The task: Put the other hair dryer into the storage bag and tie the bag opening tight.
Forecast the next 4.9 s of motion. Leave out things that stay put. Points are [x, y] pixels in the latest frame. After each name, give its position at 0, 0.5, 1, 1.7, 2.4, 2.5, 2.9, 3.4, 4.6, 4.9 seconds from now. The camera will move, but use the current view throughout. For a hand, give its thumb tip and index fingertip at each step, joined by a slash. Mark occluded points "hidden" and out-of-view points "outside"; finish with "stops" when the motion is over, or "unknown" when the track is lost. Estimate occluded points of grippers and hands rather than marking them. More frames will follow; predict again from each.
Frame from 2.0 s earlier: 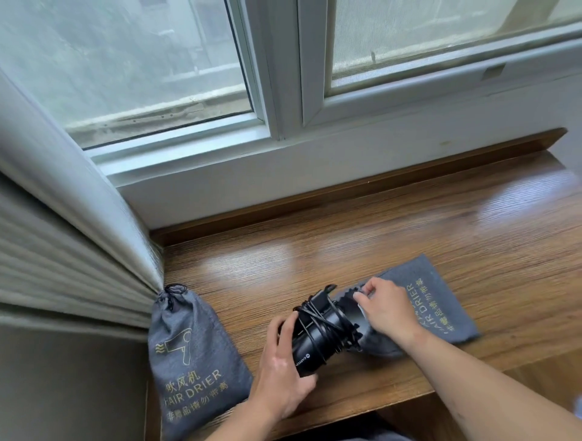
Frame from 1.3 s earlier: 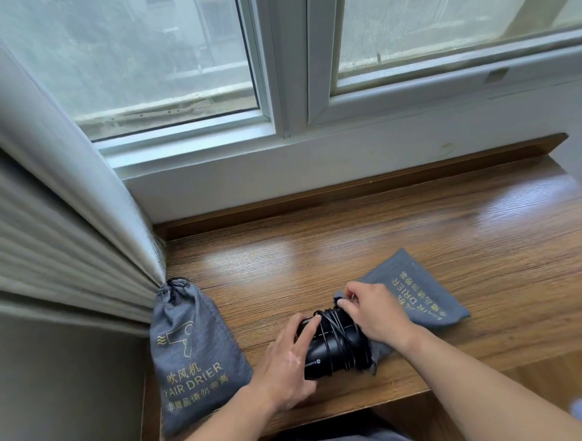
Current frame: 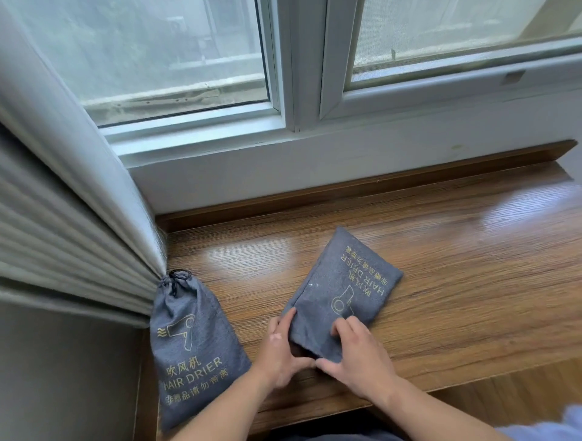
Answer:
gray drawstring hair dryer bag: [341, 293] [328, 284] [318, 270] [321, 276] [324, 276] [325, 274] [336, 261] [342, 298] [336, 292] [335, 295]
left hand: [321, 363]/[295, 308] [317, 346]/[307, 330] [279, 328]/[290, 316] [278, 336]/[285, 321] [271, 322]/[268, 328] [273, 323]/[272, 328] [312, 259]/[309, 268] [341, 223]/[337, 223] [327, 244]/[328, 250] [327, 239]/[335, 251]
right hand: [316, 362]/[332, 338] [344, 350]/[343, 326] [370, 329]/[364, 313] [371, 342]/[370, 350] [387, 329]/[386, 333] [388, 327]/[391, 335] [373, 256]/[375, 265] [325, 247]/[318, 232] [336, 256]/[330, 252] [340, 252]/[332, 251]

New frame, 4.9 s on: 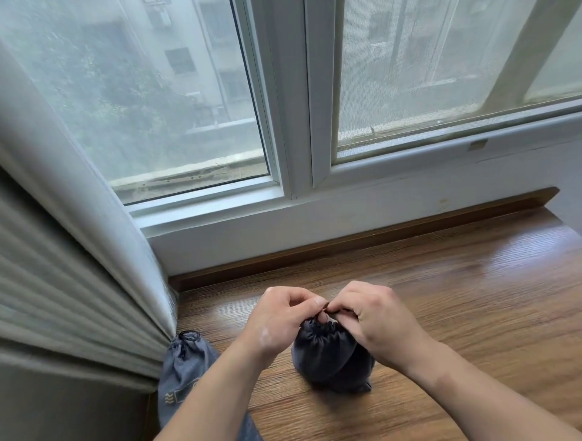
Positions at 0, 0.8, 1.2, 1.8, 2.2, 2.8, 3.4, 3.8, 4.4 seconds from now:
gray drawstring hair dryer bag: [332, 356] [332, 354] [332, 356] [331, 363] [328, 364] [332, 363] [335, 370] [340, 372] [333, 369]
left hand: [322, 301]/[329, 312] [275, 296]/[291, 308] [282, 293]/[285, 302] [276, 306]/[277, 311] [271, 308]/[273, 317] [288, 303]/[286, 316] [317, 314]/[320, 306] [320, 321]/[319, 315] [323, 315]/[330, 317]
right hand: [334, 313]/[327, 312] [361, 329]/[365, 329] [363, 301]/[365, 318] [352, 339]/[388, 354] [368, 341]/[390, 358] [384, 306]/[383, 320] [326, 320]/[318, 292] [336, 314]/[331, 282] [351, 300]/[348, 290]

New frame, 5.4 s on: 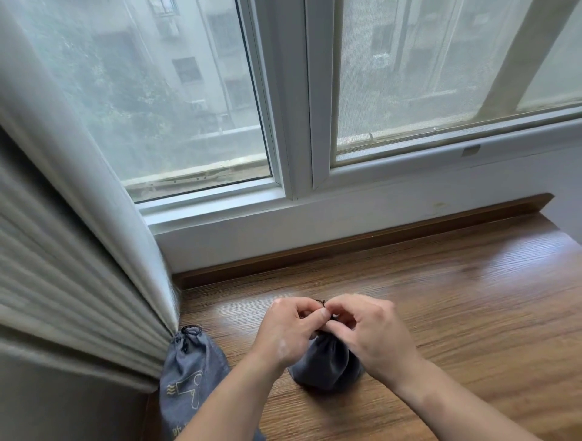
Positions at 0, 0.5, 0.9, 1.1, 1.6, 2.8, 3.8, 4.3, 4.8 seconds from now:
gray drawstring hair dryer bag: [326, 364] [324, 366] [329, 368] [335, 365] [338, 366] [319, 355] [299, 393] [285, 384] [264, 340]
gray drawstring hair dryer bag: [194, 386] [194, 386] [194, 386] [194, 386] [194, 386] [194, 386] [194, 386] [183, 398] [184, 345]
left hand: [328, 309]/[333, 318] [325, 319]/[313, 300] [321, 328]/[318, 314] [323, 324]/[316, 326] [328, 331]/[327, 332] [313, 376]/[293, 355] [272, 355]/[267, 346] outside/[182, 391] [218, 381]/[194, 336]
right hand: [324, 324]/[326, 312] [323, 330]/[322, 319] [328, 328]/[324, 320] [330, 323]/[327, 322] [328, 334]/[329, 334] [306, 330]/[322, 313] [314, 384]/[315, 344] [309, 437]/[294, 376] [295, 375]/[280, 333]

